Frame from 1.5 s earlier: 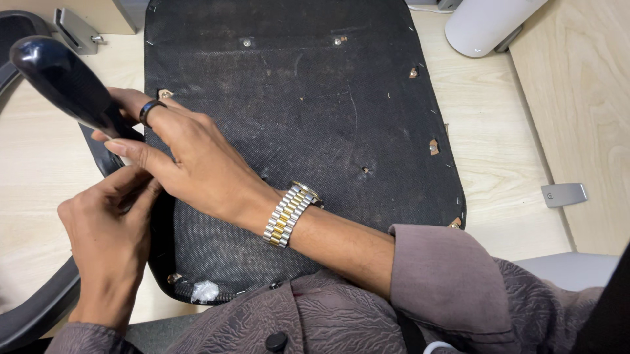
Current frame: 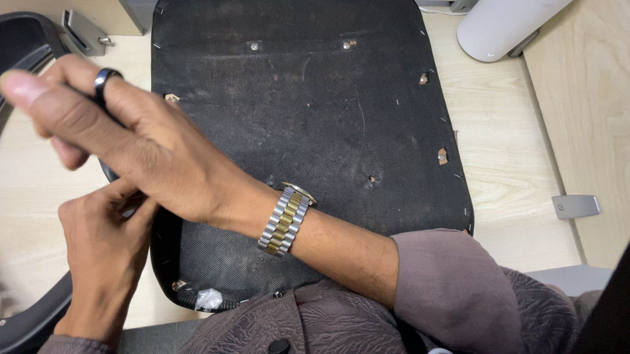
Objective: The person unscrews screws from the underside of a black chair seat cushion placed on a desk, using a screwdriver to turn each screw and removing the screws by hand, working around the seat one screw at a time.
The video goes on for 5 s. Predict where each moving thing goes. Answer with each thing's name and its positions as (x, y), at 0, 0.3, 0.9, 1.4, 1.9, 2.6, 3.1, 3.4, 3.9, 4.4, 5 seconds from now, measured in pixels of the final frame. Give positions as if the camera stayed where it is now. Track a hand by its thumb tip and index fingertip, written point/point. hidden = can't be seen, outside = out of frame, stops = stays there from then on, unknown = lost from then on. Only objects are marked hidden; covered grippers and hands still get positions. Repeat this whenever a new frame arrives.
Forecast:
black-handled screwdriver: (106, 120) (95, 106) (89, 108) (48, 150) (44, 146) (50, 136) (52, 135) (63, 128) (64, 130) (79, 106) (73, 140)
left hand: (160, 189)/(152, 178) (149, 186)/(148, 196) (160, 179)/(151, 178) (144, 192)/(143, 207) (143, 187)/(139, 187) (146, 179)/(145, 178) (150, 176)/(146, 182) (153, 184)/(154, 172) (159, 176)/(139, 165) (156, 181)/(149, 176) (139, 176)/(136, 196)
right hand: (80, 116)/(72, 157) (65, 104)/(24, 115) (66, 112)/(45, 121) (61, 96)/(15, 140) (41, 118)/(17, 126) (71, 115)/(29, 104) (76, 105)/(25, 107) (88, 107)/(37, 123) (84, 103)/(43, 115) (86, 109)/(46, 109) (79, 137)/(51, 121)

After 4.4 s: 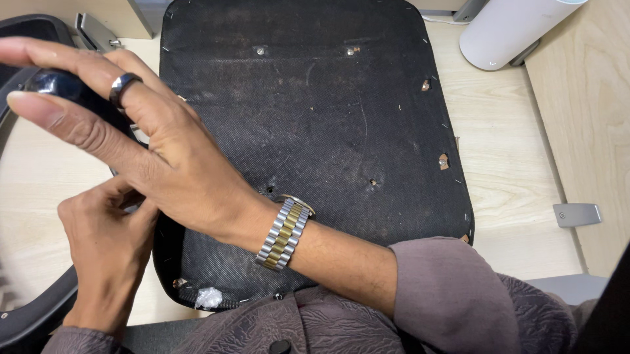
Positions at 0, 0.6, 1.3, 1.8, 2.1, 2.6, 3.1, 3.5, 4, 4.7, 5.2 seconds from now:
black-handled screwdriver: (96, 108) (89, 141) (110, 97) (117, 114) (109, 107) (120, 103) (62, 154) (64, 145) (116, 112) (115, 119) (113, 125)
left hand: (164, 182)/(157, 177) (148, 176)/(144, 197) (163, 187)/(160, 178) (153, 184)/(150, 202) (163, 179)/(154, 174) (156, 186)/(153, 177) (165, 182)/(153, 180) (151, 190)/(147, 201) (166, 188)/(153, 177) (175, 190)/(163, 174) (164, 180)/(151, 176)
right hand: (104, 112)/(63, 110) (96, 139)/(67, 122) (103, 122)/(79, 93) (98, 134)/(91, 99) (108, 131)/(91, 99) (127, 130)/(86, 93) (98, 148)/(70, 157) (111, 146)/(92, 146) (90, 148)/(109, 129) (109, 162)/(131, 99) (112, 172)/(124, 138)

